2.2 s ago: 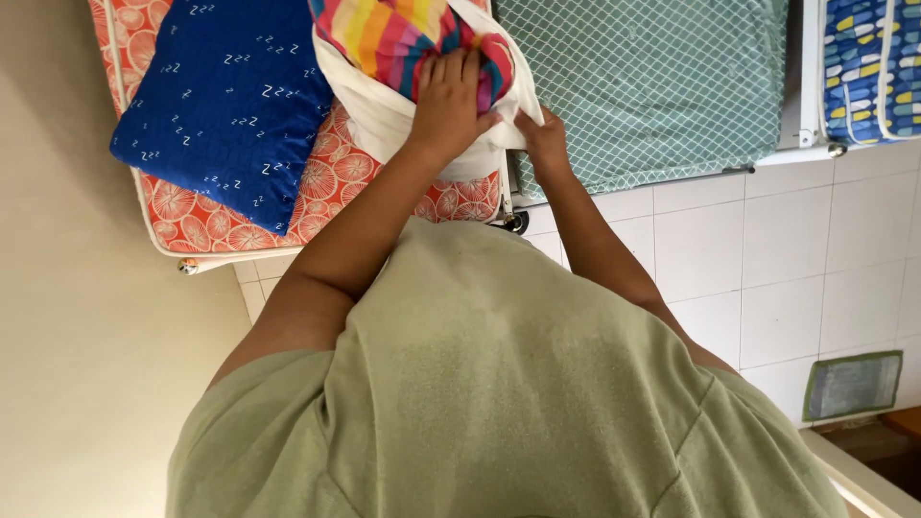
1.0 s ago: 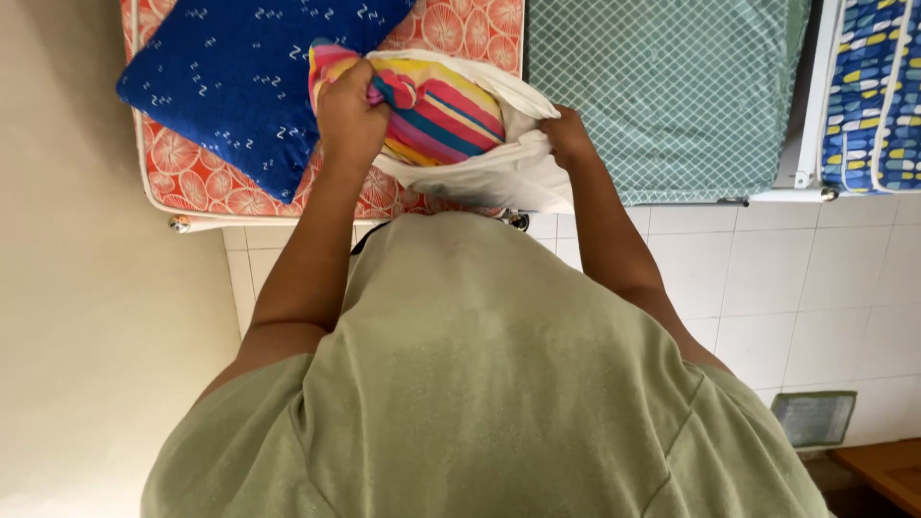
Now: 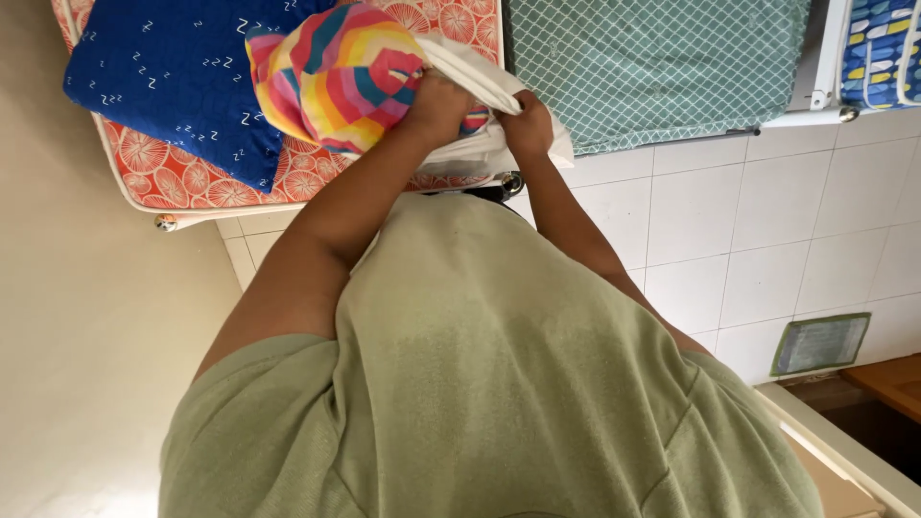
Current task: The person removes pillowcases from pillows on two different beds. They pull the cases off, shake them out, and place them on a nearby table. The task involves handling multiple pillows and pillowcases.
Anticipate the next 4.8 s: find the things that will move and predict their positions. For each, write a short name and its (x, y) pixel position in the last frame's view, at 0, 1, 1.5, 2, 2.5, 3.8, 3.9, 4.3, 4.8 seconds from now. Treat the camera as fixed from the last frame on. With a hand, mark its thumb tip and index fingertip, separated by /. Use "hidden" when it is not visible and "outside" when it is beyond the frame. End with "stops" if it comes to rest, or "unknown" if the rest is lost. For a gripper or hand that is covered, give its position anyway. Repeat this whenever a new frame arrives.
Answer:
rainbow striped pillow: (345, 79) (356, 107) (477, 96) (637, 149) (631, 195) (452, 75) (436, 62) (415, 30) (369, 35)
white pillowcase: (482, 108) (510, 143) (469, 162) (510, 132) (491, 147) (341, 81) (342, 74) (395, 113) (364, 99)
left hand: (457, 108)/(457, 98) (485, 145)/(500, 127) (387, 55)/(334, 36) (515, 107)/(523, 95) (534, 130)/(528, 107) (478, 171)/(436, 122) (465, 125)/(421, 83) (344, 15)/(344, 4) (404, 129)/(388, 92)
right hand: (498, 112)/(507, 105) (414, 86)/(393, 54) (572, 88)/(576, 70) (521, 157)/(561, 98) (527, 143)/(548, 140) (496, 11)/(493, 3) outside (445, 132)/(474, 26) (412, 42)/(413, 32)

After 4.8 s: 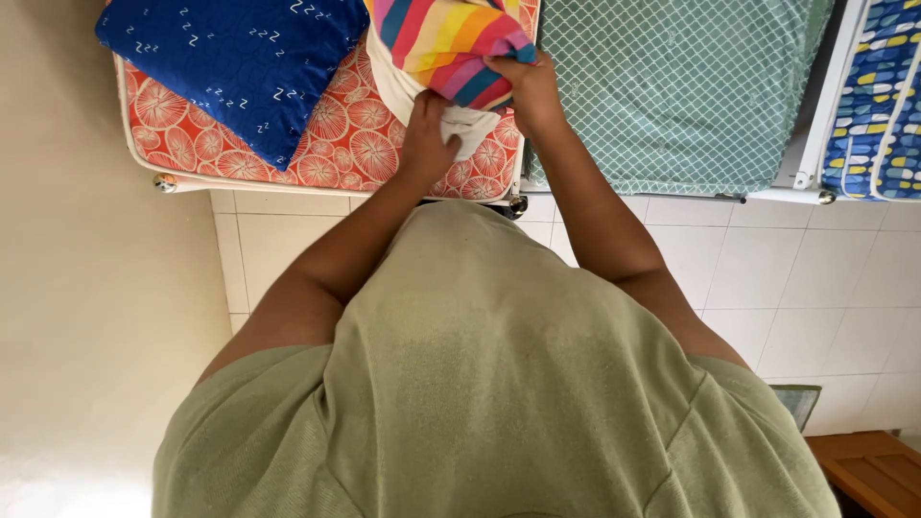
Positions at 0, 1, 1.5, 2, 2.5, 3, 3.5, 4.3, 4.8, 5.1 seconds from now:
rainbow striped pillow: (453, 46) (525, 84) (548, 143) (576, 201) (578, 225) (545, 205) (531, 193) (502, 178) (473, 192) (467, 189)
white pillowcase: (424, 104) (367, 172) (332, 158) (448, 105) (467, 103) (449, 65) (463, 68) (364, 100) (440, 57) (404, 53)
left hand: (455, 139)/(449, 102) (447, 130)/(448, 127) (434, 155)/(457, 150) (390, 66)/(362, 90) (392, 54)/(407, 68) outside (366, 9)/(396, 37) (437, 130)/(430, 151) (464, 134)/(468, 109) (470, 116)/(469, 123)
right hand: (493, 60)/(493, 52) (605, 89)/(654, 60) (458, 165)/(451, 141) (497, 193)/(503, 175) (496, 197)/(509, 195) (491, 241)/(502, 241) (530, 223)/(535, 217) (501, 153)/(500, 150) (486, 147)/(484, 165) (479, 176)/(506, 139)

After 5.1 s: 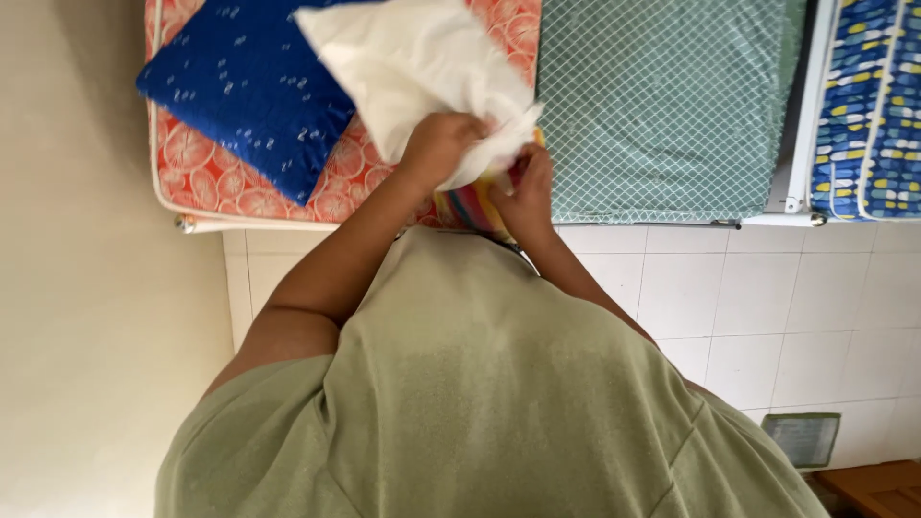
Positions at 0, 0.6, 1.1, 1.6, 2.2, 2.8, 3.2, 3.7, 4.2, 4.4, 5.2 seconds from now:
rainbow striped pillow: (482, 201) (445, 163) (436, 116) (403, 3) (397, 28) (397, 28) hidden hidden hidden hidden hidden
white pillowcase: (424, 75) (402, 34) (267, 48) (335, 75) (560, 215) outside outside outside outside outside outside
left hand: (486, 130)/(484, 139) (428, 45)/(397, 57) outside (371, 143)/(356, 140) (586, 218)/(607, 194) (712, 517)/(718, 497) outside outside outside outside outside
right hand: (493, 189)/(519, 153) (444, 162)/(472, 153) (520, 153)/(536, 126) (369, 71)/(363, 44) (559, 209)/(569, 168) (646, 507)/(668, 501) outside outside outside outside outside

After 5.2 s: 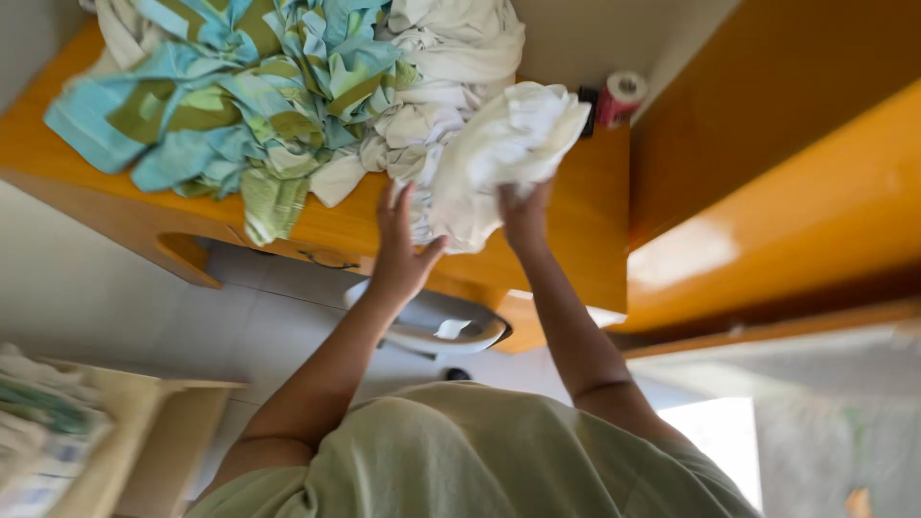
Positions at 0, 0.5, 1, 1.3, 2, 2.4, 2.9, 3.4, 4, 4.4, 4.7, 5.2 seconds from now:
white pillowcase: (497, 158) (509, 209) hidden hidden hidden hidden hidden hidden hidden hidden hidden hidden
left hand: (448, 240)/(412, 181) (383, 408)/(337, 387) outside outside outside unknown
right hand: (501, 172)/(545, 152) (406, 410)/(379, 391) outside outside unknown

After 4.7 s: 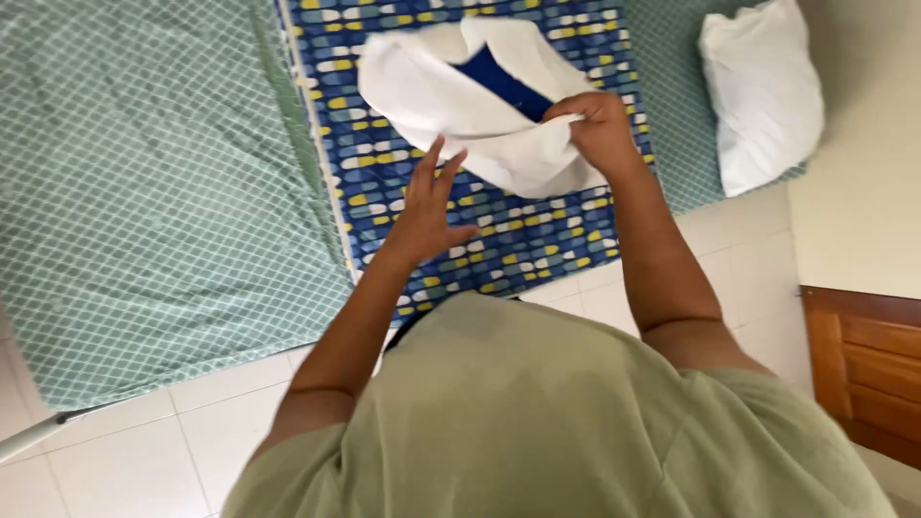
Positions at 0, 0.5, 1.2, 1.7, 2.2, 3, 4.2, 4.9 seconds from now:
blue pillow with Zzz print: (504, 83) (548, 169) (477, 204) (515, 164) (572, 168) (597, 170) (611, 212) (639, 216)
white pillowcase: (482, 122) (483, 187) (472, 244) (483, 209) (479, 175) (532, 203) (526, 220) (491, 217)
left hand: (474, 235)/(466, 155) (526, 236)/(522, 221) (543, 242)/(550, 235) (540, 222)/(564, 193) (578, 153)/(592, 131) (565, 173)/(557, 158) (524, 140)/(514, 137) (479, 169)/(483, 153)
right hand: (564, 132)/(547, 115) (611, 242)/(599, 232) (607, 240)/(598, 236) (644, 243)/(627, 234) (573, 267)/(570, 259) (632, 193)/(645, 157) (589, 226)/(594, 195) (672, 212)/(683, 201)

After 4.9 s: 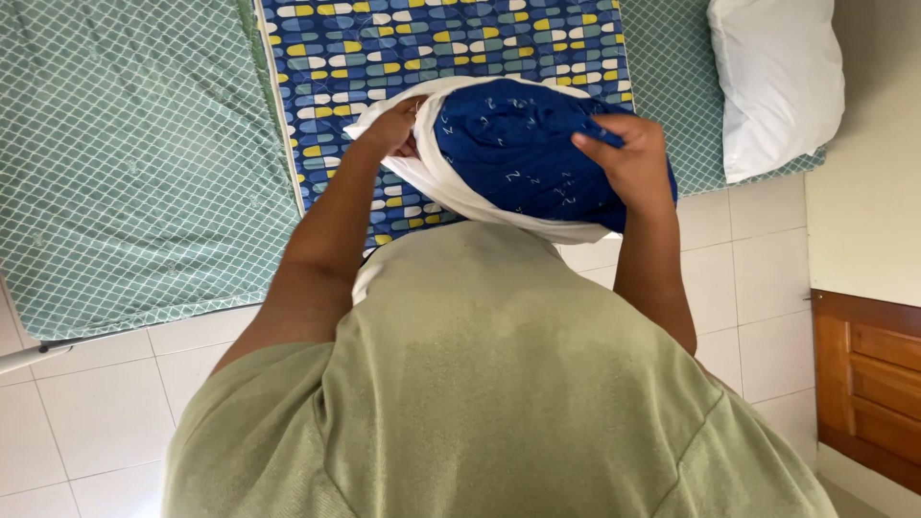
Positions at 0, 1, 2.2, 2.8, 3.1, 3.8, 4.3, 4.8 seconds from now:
blue pillow with Zzz print: (540, 151) (399, 71) (444, 120) (397, 102) (395, 114) (391, 113) (451, 176) (536, 121)
white pillowcase: (432, 165) (451, 162) (586, 166) (553, 140) (553, 148) (546, 149) (584, 129) (594, 214)
left hand: (413, 110)/(421, 95) (513, 124)/(483, 53) (346, 70)/(331, 50) (455, 143)/(461, 116) (478, 164)/(496, 161) (472, 162)/(477, 132) (502, 205)/(507, 202) (489, 112)/(483, 94)
right hand: (572, 146)/(582, 133) (487, 136)/(503, 113) (623, 153)/(636, 168) (522, 138)/(532, 125) (525, 157)/(539, 151) (487, 168)/(513, 161) (639, 129)/(646, 130) (670, 164)/(672, 152)

